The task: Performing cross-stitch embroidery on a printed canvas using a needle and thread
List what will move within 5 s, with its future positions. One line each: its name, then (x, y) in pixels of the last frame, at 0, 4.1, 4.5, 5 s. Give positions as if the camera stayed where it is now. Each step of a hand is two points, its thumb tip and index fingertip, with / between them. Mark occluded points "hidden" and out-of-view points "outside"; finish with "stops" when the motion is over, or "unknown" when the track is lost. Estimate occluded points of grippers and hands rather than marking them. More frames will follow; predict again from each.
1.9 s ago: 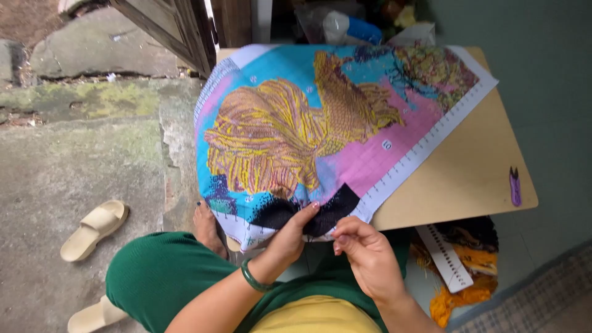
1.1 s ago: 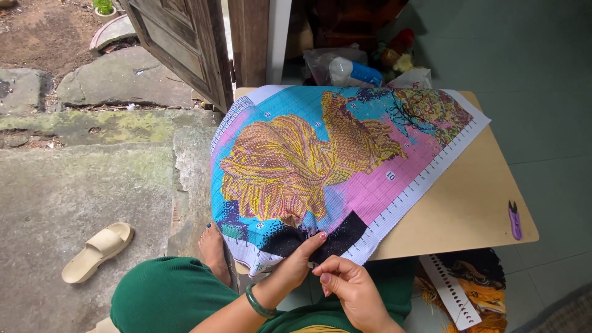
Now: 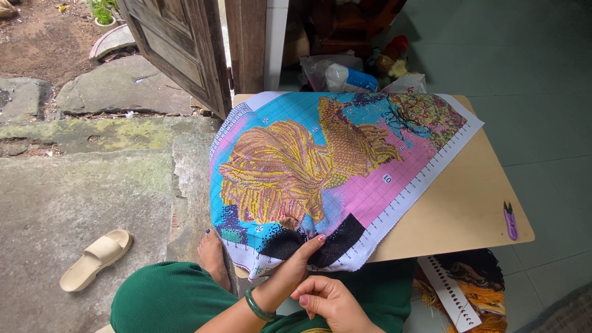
right hand: (297, 295)/(290, 296) outside stops

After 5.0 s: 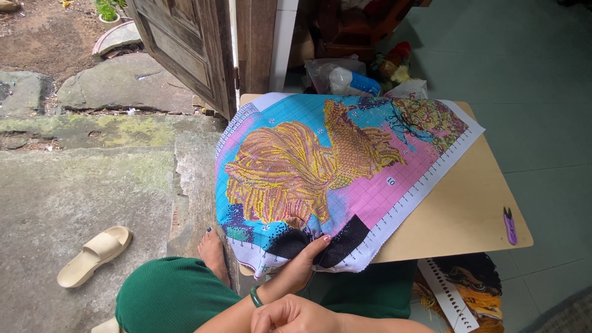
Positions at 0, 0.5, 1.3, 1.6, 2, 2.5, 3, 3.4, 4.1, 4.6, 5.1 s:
needle with black thread: hidden hidden (345, 240) (337, 240) (332, 240) stops
left hand: (329, 236)/(338, 232) (329, 234)/(334, 228) (333, 234)/(329, 225) (330, 236)/(326, 227) (331, 234)/(328, 224) (333, 234)/(328, 224) (332, 232)/(325, 220) (329, 233)/(320, 224) (323, 234)/(326, 233) stops
right hand: outside (273, 321)/(268, 320) (351, 246)/(348, 240) (340, 243)/(339, 239) (335, 243)/(334, 238) (334, 242)/(333, 235) (335, 241)/(335, 238) (333, 239)/(333, 240) (332, 242)/(333, 246) stops

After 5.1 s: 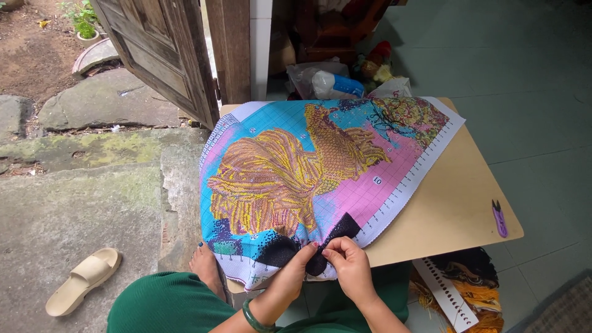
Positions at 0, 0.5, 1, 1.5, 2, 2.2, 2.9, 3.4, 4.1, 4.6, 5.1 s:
needle with black thread: (321, 249) (321, 250) (321, 250) (321, 251) (322, 247) (322, 248) (319, 249) (320, 249) (323, 245) (422, 242) (412, 243)
left hand: (315, 242)/(320, 239) (315, 243)/(318, 237) (315, 242)/(318, 235) (315, 242)/(319, 237) (318, 245)/(323, 235) (317, 245)/(324, 238) (315, 245)/(306, 239) (317, 245)/(311, 238) (321, 251)/(330, 240) (322, 254)/(328, 245) (321, 247)/(330, 240)
right hand: (325, 250)/(325, 254) (324, 250)/(326, 255) (324, 250)/(325, 254) (324, 251)/(325, 254) (323, 249)/(320, 233) (325, 252)/(319, 234) (324, 251)/(322, 247) (324, 250)/(322, 248) (330, 239)/(323, 243) (457, 239)/(455, 249) (444, 234)/(447, 223)

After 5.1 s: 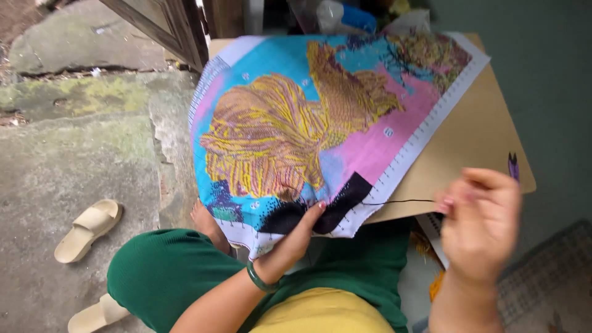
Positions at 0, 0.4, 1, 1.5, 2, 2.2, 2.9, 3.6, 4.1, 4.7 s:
needle with black thread: (426, 201) (342, 207) (331, 205) (330, 205) (328, 207) (329, 207) (328, 207) (342, 196) (438, 204) (338, 200)
left hand: (323, 202)/(332, 195) (332, 201)/(325, 190) (330, 200)/(324, 190) (330, 201)/(325, 191) (324, 202)/(318, 190) (325, 201)/(319, 189) (326, 200)/(325, 191) (325, 203)/(336, 195) (321, 200)/(332, 194) (333, 199)/(324, 187)
right hand: (464, 193)/(469, 179) (350, 207)/(344, 204) (336, 210)/(332, 204) (336, 210)/(332, 205) (333, 206)/(330, 209) (333, 206)/(331, 210) (333, 206)/(333, 206) (355, 199)/(350, 204) (498, 195)/(495, 191) (342, 204)/(338, 198)

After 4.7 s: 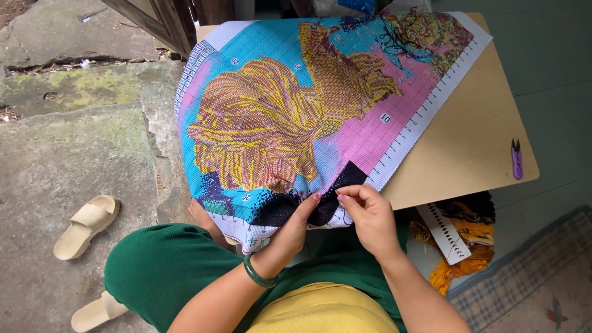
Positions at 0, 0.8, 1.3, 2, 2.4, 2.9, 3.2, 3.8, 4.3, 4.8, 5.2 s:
needle with black thread: (336, 194) (314, 217) (309, 229) (307, 236) (315, 230) (328, 212) (327, 212) (331, 200) (329, 198) stops
left hand: (331, 193)/(322, 180) (317, 197)/(318, 204) (319, 196)/(320, 201) (322, 196)/(317, 203) (323, 197)/(324, 201) (324, 197)/(328, 197) (325, 196)/(327, 197) (330, 200)/(325, 191) (326, 198)/(326, 193) (327, 192)/(328, 189) (326, 193)/(326, 186)
right hand: (340, 197)/(336, 192) (320, 219)/(316, 218) (315, 230)/(311, 230) (312, 238)/(306, 236) (323, 232)/(318, 230) (336, 213)/(332, 213) (333, 214)/(329, 214) (337, 202)/(333, 198) (334, 202)/(331, 197) stops

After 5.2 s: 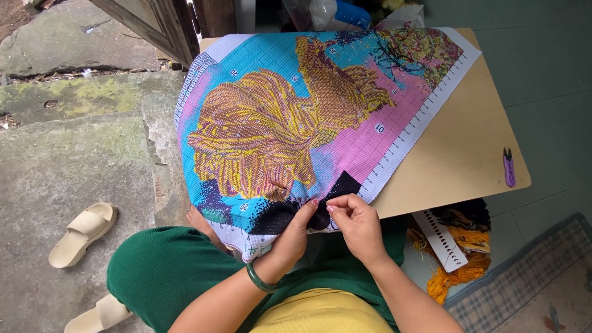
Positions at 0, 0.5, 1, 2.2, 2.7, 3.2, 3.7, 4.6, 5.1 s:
needle with black thread: (324, 203) (323, 204) (323, 205) (321, 204) (319, 204) (317, 200) (317, 203) (433, 206) (429, 208)
left hand: (323, 200)/(323, 192) (321, 198)/(322, 192) (322, 198)/(322, 192) (314, 198)/(318, 198) (313, 198)/(318, 198) (314, 200)/(325, 191) (317, 203)/(328, 199) (316, 207)/(320, 197) (325, 203)/(336, 191)
right hand: (330, 208)/(326, 202) (328, 207)/(324, 204) (325, 205)/(324, 208) (324, 205)/(325, 210) (323, 205)/(323, 208) (320, 203)/(317, 188) (323, 205)/(321, 202) (499, 202)/(492, 205) (492, 206)/(490, 207)

